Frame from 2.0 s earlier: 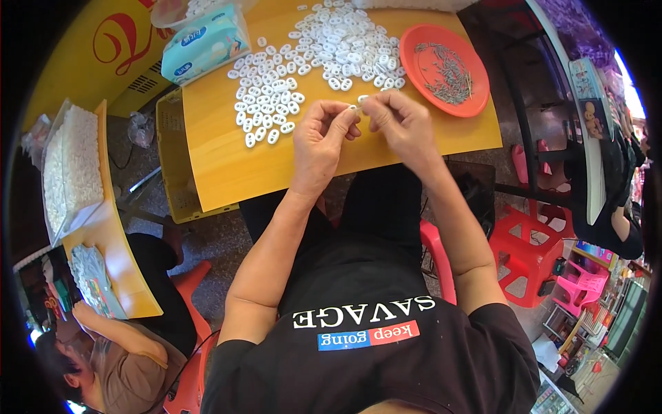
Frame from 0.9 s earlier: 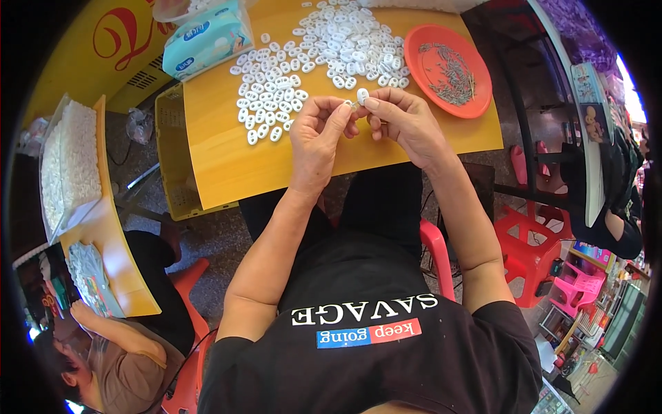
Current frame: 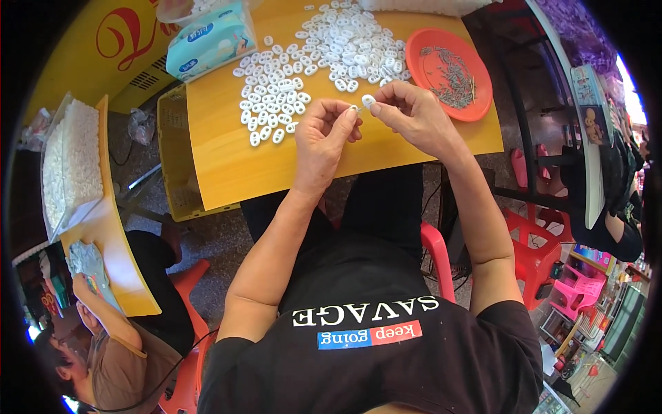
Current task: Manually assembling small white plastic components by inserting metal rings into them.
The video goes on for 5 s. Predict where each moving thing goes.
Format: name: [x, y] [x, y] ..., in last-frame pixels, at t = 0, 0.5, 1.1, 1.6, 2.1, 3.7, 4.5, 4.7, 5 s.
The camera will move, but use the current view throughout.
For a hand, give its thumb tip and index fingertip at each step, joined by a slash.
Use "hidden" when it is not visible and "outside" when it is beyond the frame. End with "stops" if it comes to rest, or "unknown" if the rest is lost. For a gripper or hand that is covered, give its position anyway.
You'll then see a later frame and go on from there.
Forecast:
white oval plastic piece: [368, 101] [371, 105] [371, 107] [361, 108] [360, 110] [364, 105] [356, 107] [359, 105] [362, 122]
right hand: [375, 105]/[378, 106] [377, 109]/[383, 110] [378, 111]/[384, 111] [368, 114]/[373, 115] [368, 112]/[366, 106] [371, 106]/[371, 99] [361, 111]/[360, 104] [368, 107]/[366, 103] [375, 116]/[367, 97]

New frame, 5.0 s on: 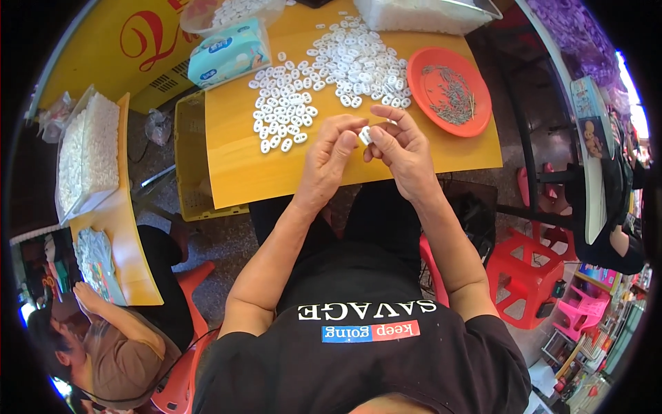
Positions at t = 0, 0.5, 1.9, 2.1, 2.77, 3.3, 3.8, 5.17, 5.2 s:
white oval plastic piece: [365, 136] [343, 165] [179, 143] hidden hidden hidden hidden hidden hidden
bunch of white oval plastic pieces: [283, 105] [283, 105] [283, 105] [283, 105] [283, 105] [286, 98] [293, 102] stops
left hand: [353, 134]/[365, 124] [344, 172]/[365, 148] [193, 140]/[189, 124] [187, 136]/[169, 125] [353, 136]/[360, 114] [327, 147]/[333, 128] [314, 151]/[285, 103] [300, 117]/[293, 110] [298, 117]/[292, 111]
right hand: [377, 130]/[371, 113] [348, 159]/[353, 105] [378, 137]/[373, 121] [408, 129]/[408, 118] [378, 143]/[371, 130] [359, 133]/[359, 122] [342, 140]/[348, 114] [328, 120]/[324, 110] [328, 121]/[324, 111]

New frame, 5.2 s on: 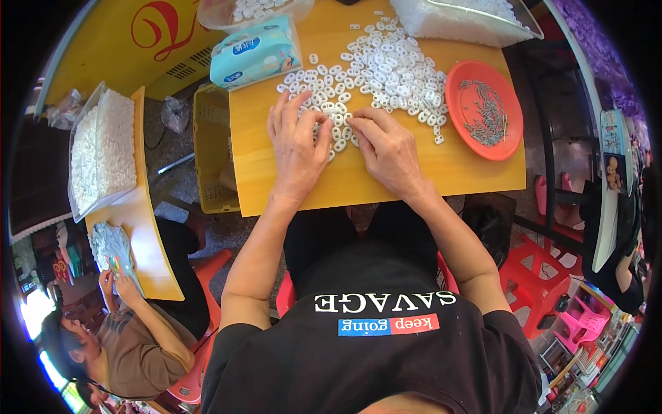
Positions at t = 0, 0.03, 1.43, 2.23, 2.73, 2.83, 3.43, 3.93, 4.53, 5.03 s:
bunch of white oval plastic pieces: [327, 109] [327, 109] [318, 117] [319, 126] [320, 124] [321, 124] [319, 128] [309, 113] [311, 116] [318, 116]
left hand: [331, 125]/[324, 119] [329, 125]/[323, 119] [336, 155]/[312, 100] [341, 156]/[308, 104] [342, 156]/[311, 106] [341, 156]/[311, 106] [338, 155]/[309, 103] [336, 135]/[286, 86] [331, 132]/[296, 79] [325, 153]/[283, 86]
right hand: [361, 132]/[357, 121] [360, 133]/[357, 122] [310, 128]/[322, 86] [295, 98]/[314, 54] [291, 95]/[313, 48] [293, 92]/[315, 46] [303, 73]/[312, 50] [308, 85]/[309, 72] [303, 100]/[304, 78] [387, 51]/[356, 44]

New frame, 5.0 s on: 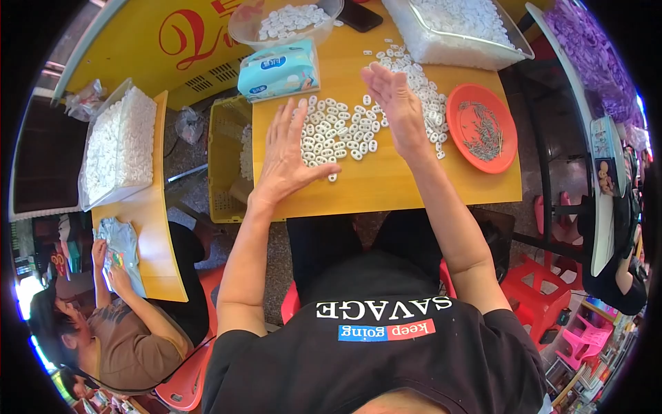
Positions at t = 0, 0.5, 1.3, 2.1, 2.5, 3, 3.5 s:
bunch of white oval plastic pieces: [333, 131] [323, 131] [336, 109] [344, 123] [345, 125] [365, 113] [409, 87]
left hand: [337, 166]/[303, 102] [340, 155]/[315, 105] [343, 122]/[323, 99] [325, 103]/[333, 100] [308, 92]/[335, 92] [331, 40]/[363, 52] [312, 149]/[291, 121]
right hand: [394, 75]/[367, 70] [327, 136]/[332, 110] [349, 114]/[350, 99] [362, 100]/[346, 92] [368, 93]/[350, 90] [369, 86]/[354, 77] [421, 61]/[414, 59]

